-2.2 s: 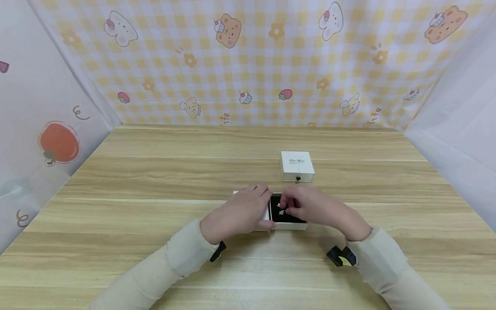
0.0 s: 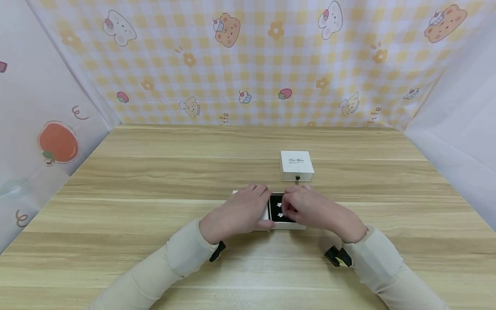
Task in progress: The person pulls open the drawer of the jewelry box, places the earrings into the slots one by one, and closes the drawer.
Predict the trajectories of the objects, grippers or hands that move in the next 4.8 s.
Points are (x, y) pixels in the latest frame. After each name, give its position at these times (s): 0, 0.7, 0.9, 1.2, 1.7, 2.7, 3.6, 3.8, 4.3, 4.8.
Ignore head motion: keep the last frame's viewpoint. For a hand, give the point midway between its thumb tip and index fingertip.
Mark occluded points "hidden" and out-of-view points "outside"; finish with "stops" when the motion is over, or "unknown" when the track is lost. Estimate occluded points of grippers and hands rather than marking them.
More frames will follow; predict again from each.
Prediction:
left hand: (270, 212) (270, 212) (270, 213) (270, 212) (270, 211) (259, 211) stops
right hand: (285, 216) (284, 216) (284, 215) (288, 206) (291, 206) (293, 209) (289, 210) (288, 209) (285, 210) (281, 210)

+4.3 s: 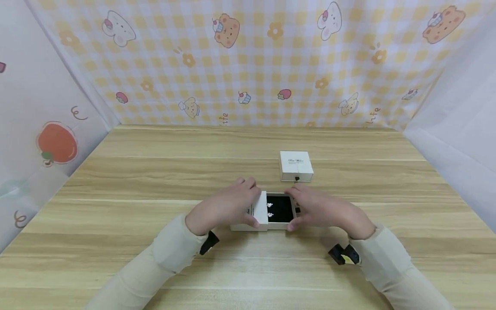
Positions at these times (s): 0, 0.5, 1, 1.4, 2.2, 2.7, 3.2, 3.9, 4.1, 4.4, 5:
right hand: (284, 211) (281, 210) (278, 211) (277, 210) (273, 210) (269, 211) (268, 210) (279, 210) stops

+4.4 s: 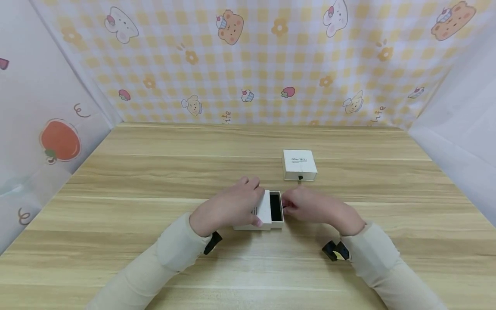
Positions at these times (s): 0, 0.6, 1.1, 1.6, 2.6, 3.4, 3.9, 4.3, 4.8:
right hand: (283, 212) (283, 213) (281, 212) (277, 213) (272, 213) (269, 212) (269, 212) (271, 206) (266, 203)

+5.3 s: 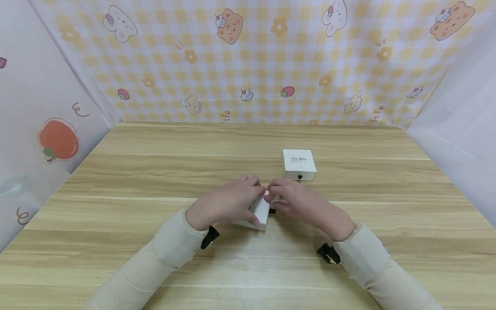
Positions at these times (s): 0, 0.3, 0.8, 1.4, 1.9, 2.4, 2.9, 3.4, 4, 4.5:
white jewelry box with drawer: (252, 208) (251, 206) (253, 199) (255, 198) (257, 194) (258, 188) (260, 178) (262, 170) (265, 165) (265, 163)
left hand: (260, 210) (261, 210) (252, 206) (249, 205) (250, 203) (249, 199) (253, 186) (258, 171) (261, 166) (262, 164)
right hand: (267, 206) (266, 208) (267, 210) (269, 208) (268, 206) (272, 200) (273, 190) (273, 184) (274, 177) (274, 175)

